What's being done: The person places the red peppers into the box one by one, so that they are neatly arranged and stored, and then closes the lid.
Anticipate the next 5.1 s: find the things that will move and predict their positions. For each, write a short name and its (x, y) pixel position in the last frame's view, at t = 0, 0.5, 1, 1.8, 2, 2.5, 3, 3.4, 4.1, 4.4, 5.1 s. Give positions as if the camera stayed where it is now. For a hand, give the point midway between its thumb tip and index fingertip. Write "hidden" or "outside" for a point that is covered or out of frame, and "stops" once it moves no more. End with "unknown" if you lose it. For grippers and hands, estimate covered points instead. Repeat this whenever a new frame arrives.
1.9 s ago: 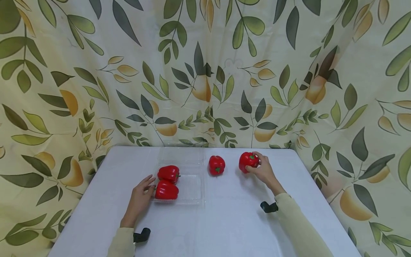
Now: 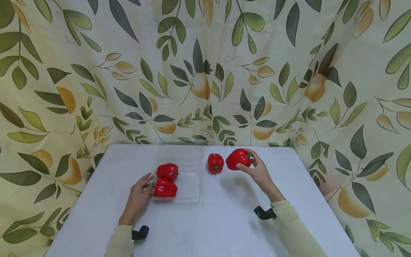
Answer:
red bell pepper: (238, 159) (232, 157) (221, 158) (210, 163) (208, 164) (202, 166) (197, 167) (192, 170) stops
right hand: (248, 157) (241, 155) (232, 157) (221, 162) (219, 162) (212, 163) (208, 165) (203, 169) (201, 169) stops

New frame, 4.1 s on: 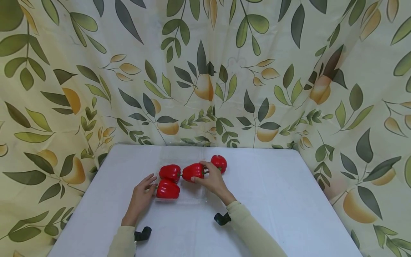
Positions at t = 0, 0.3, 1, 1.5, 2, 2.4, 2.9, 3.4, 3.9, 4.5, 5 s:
right hand: (203, 170) (203, 171) (202, 172) (202, 174) (204, 172) (206, 169) (214, 163) (221, 161) (229, 163) (235, 166) (235, 165)

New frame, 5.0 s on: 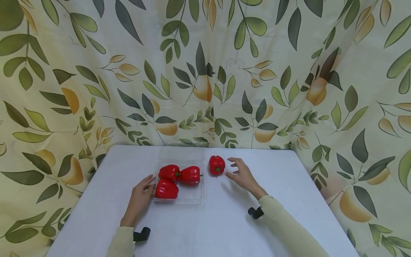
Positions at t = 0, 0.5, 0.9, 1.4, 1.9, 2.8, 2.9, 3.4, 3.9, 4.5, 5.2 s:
red bell pepper: (217, 165) (217, 165) (216, 166) (215, 166) (215, 166) (214, 167) (215, 167) (218, 168) (221, 169) (226, 170) (228, 170)
right hand: (233, 166) (232, 163) (229, 164) (228, 164) (228, 164) (223, 164) (223, 164) (224, 166) (226, 167) (231, 168) (234, 168)

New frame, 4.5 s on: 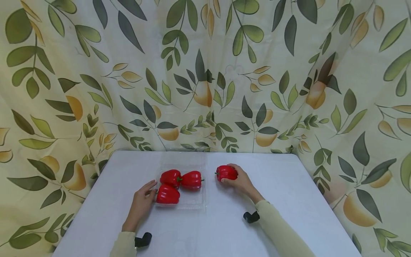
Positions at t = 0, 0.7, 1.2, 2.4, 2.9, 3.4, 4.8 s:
red bell pepper: (227, 173) (229, 174) (227, 174) (213, 178) (204, 179) (195, 182) (190, 192)
right hand: (232, 172) (235, 172) (233, 173) (218, 175) (210, 177) (202, 180) (194, 191)

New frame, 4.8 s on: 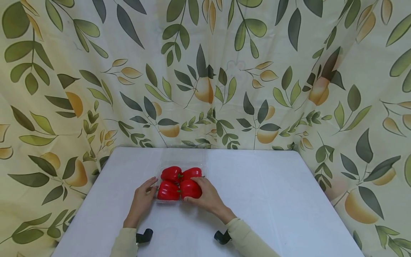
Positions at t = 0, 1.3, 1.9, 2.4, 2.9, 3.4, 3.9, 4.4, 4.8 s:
right hand: (195, 188) (198, 190) (197, 190) (198, 190) (203, 184) (210, 175) (216, 165) (218, 158) (218, 156)

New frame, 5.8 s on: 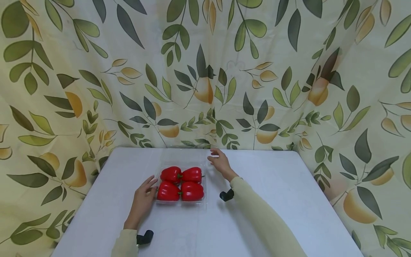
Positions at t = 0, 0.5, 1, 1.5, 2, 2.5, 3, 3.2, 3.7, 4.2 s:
clear plastic box lid: (184, 157) (184, 157) (184, 157) (184, 156) (185, 154) (185, 151) (185, 149) stops

